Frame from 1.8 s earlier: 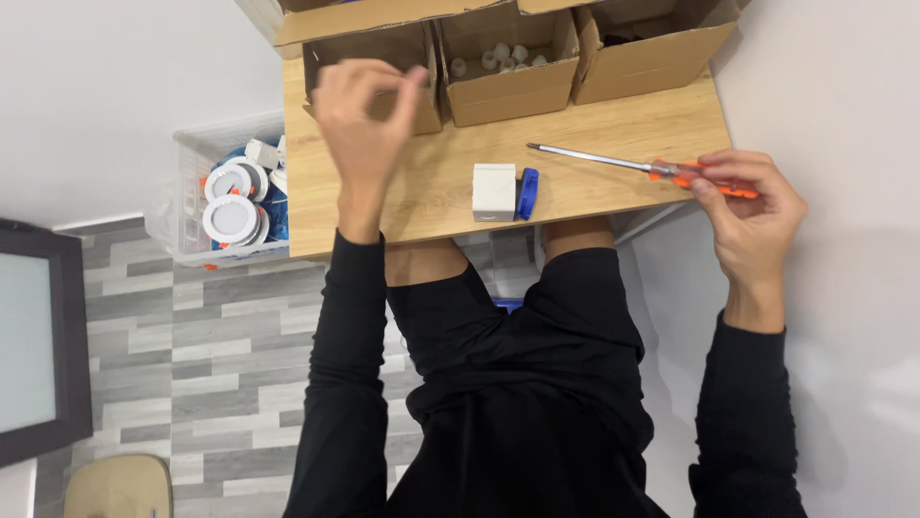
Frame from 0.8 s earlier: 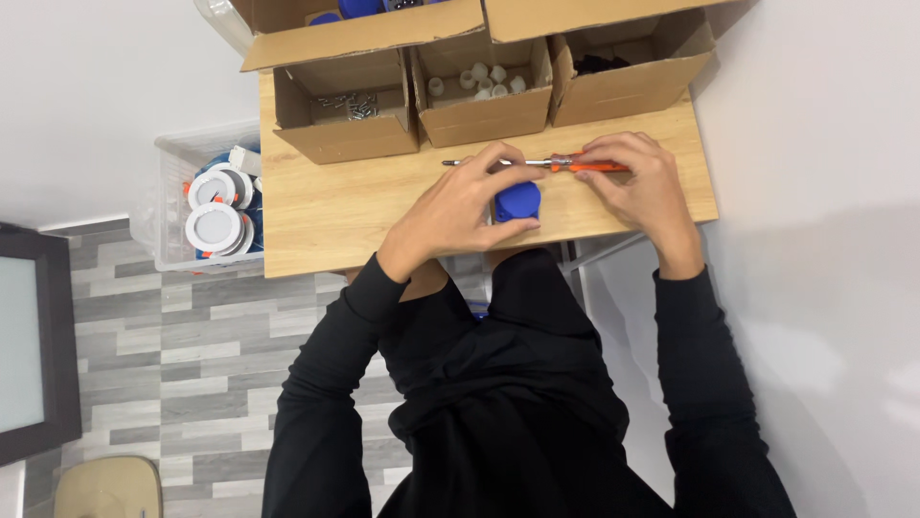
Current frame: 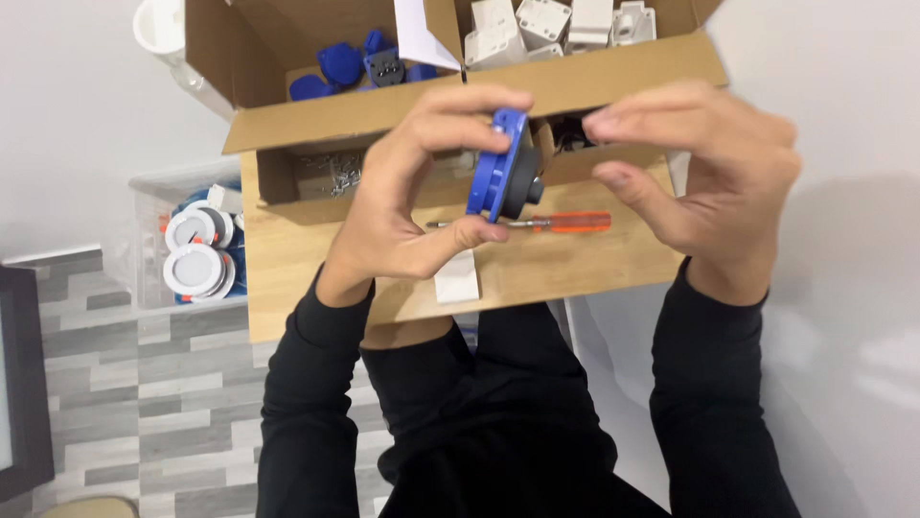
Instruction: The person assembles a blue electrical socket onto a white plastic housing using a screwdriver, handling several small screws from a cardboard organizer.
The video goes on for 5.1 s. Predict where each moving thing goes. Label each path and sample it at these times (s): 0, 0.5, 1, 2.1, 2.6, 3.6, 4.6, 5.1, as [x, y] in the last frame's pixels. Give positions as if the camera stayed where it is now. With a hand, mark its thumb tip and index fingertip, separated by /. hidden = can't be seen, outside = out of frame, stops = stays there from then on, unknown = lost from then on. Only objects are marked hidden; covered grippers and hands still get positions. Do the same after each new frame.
blue socket with hinged lid and black back: [506, 167] [497, 7] outside outside outside outside outside outside
orange-handled screwdriver: [526, 223] [526, 223] [526, 223] [526, 223] [526, 223] [525, 234] [533, 57] [545, 51]
thin black rubber gasket ring: [516, 168] [506, 2] [522, 13] [594, 65] hidden hidden hidden hidden
left hand: [507, 230]/[504, 147] [498, 75]/outside [509, 48]/outside outside outside outside outside outside
right hand: [588, 162]/[601, 134] outside outside [620, 55]/[612, 56] [612, 127]/[617, 107] [521, 240]/[507, 230] [562, 2]/[505, 35] outside/[503, 43]

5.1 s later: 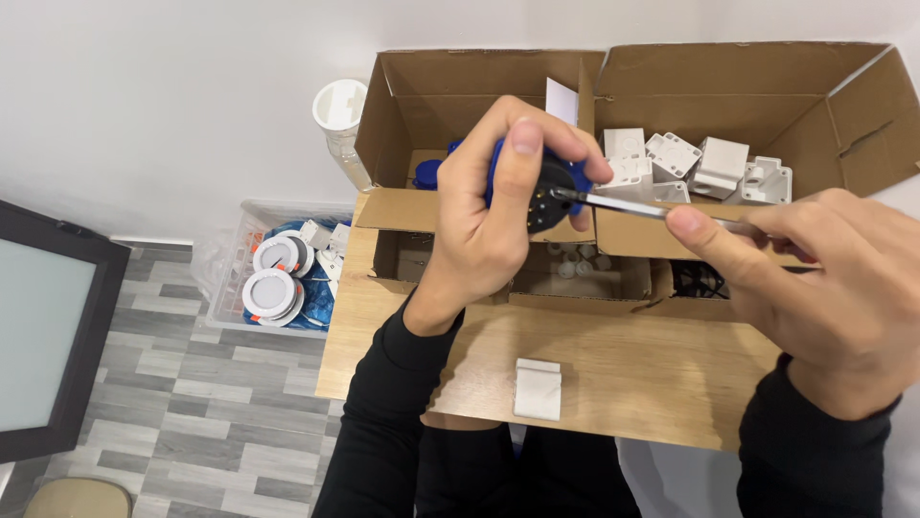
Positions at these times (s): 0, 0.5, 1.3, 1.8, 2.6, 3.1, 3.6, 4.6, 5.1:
blue socket with hinged lid and black back: [543, 184] [522, 187] [502, 211] [513, 210] [494, 207] [521, 190] [509, 183] [527, 216] [519, 207]
orange-handled screwdriver: [704, 222] [658, 219] [656, 249] [638, 252] [655, 256] [658, 242] [622, 239] [663, 256] [609, 260]
left hand: [532, 134]/[575, 160] [511, 135]/[548, 159] [462, 155]/[528, 174] [479, 158]/[534, 180] [460, 147]/[518, 172] [489, 123]/[542, 159] [479, 130]/[526, 150] [493, 156]/[544, 181] [482, 157]/[534, 173]
right hand: [765, 193]/[675, 218] [707, 199]/[640, 210] [711, 218]/[631, 245] [683, 229]/[607, 256] [709, 225]/[630, 251] [682, 226]/[625, 240] [636, 234]/[600, 228] [701, 224]/[623, 243] [635, 262]/[595, 248]

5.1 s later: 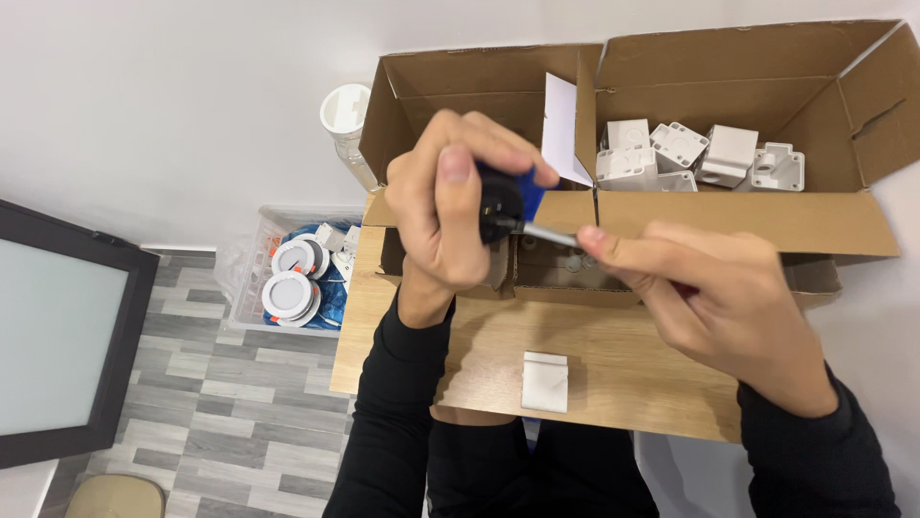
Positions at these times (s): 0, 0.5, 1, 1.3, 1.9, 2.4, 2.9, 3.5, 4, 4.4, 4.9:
blue socket with hinged lid and black back: [503, 199] [444, 185] [542, 167] [586, 178] [596, 171] [612, 198] [595, 200] [591, 202] [575, 171] [602, 193] [605, 178]
orange-handled screwdriver: [604, 250] [693, 194] [809, 112] [728, 176] [664, 212] [697, 243] [772, 139] [679, 257] [715, 254] [708, 253] [723, 264]
left hand: [463, 152]/[519, 166] [395, 158]/[465, 153] [586, 242]/[520, 84] [632, 236]/[591, 110] [585, 223]/[620, 103] [569, 150]/[631, 128] [570, 145]/[644, 137] [554, 151]/[641, 131] [579, 208]/[604, 98] [634, 208]/[629, 147] [625, 220]/[618, 122]
right hand: [631, 253]/[590, 239] [700, 215]/[691, 180] [782, 139]/[781, 102] [676, 165]/[691, 125] [595, 223]/[635, 145] [611, 249]/[643, 174] [741, 152]/[651, 175] [583, 263]/[633, 170] [643, 242]/[668, 160] [653, 231]/[668, 138] [661, 202]/[664, 157]

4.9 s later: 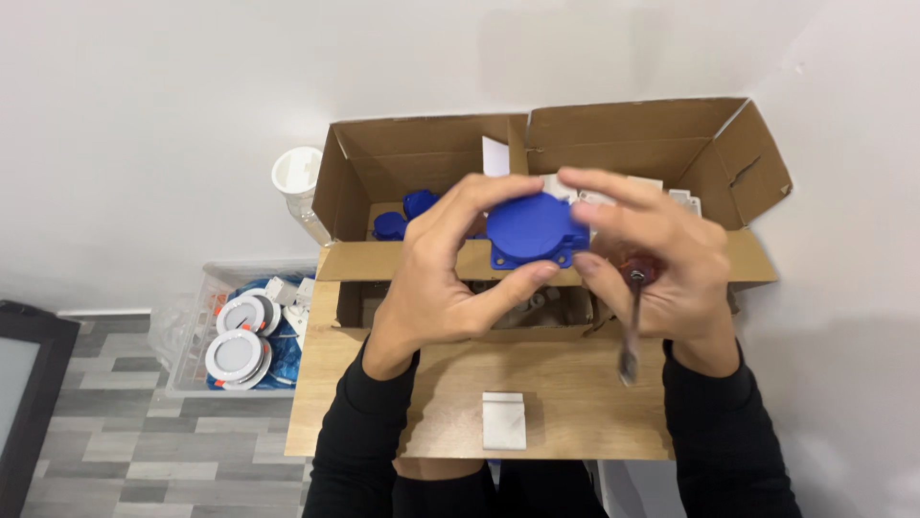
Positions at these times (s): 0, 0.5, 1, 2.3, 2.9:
blue socket with hinged lid and black back: [535, 232] [552, 228] [555, 227] [569, 223] [552, 236]
orange-handled screwdriver: [635, 299] [655, 287] [667, 288] [621, 296] [640, 322]
left hand: [554, 267]/[539, 187] [566, 285]/[531, 175] [552, 264]/[544, 206] [566, 272]/[551, 192] [557, 275]/[552, 184]
right hand: [582, 249]/[580, 213] [587, 252]/[591, 206] [610, 261]/[600, 180] [544, 264]/[594, 168] [554, 287]/[589, 206]

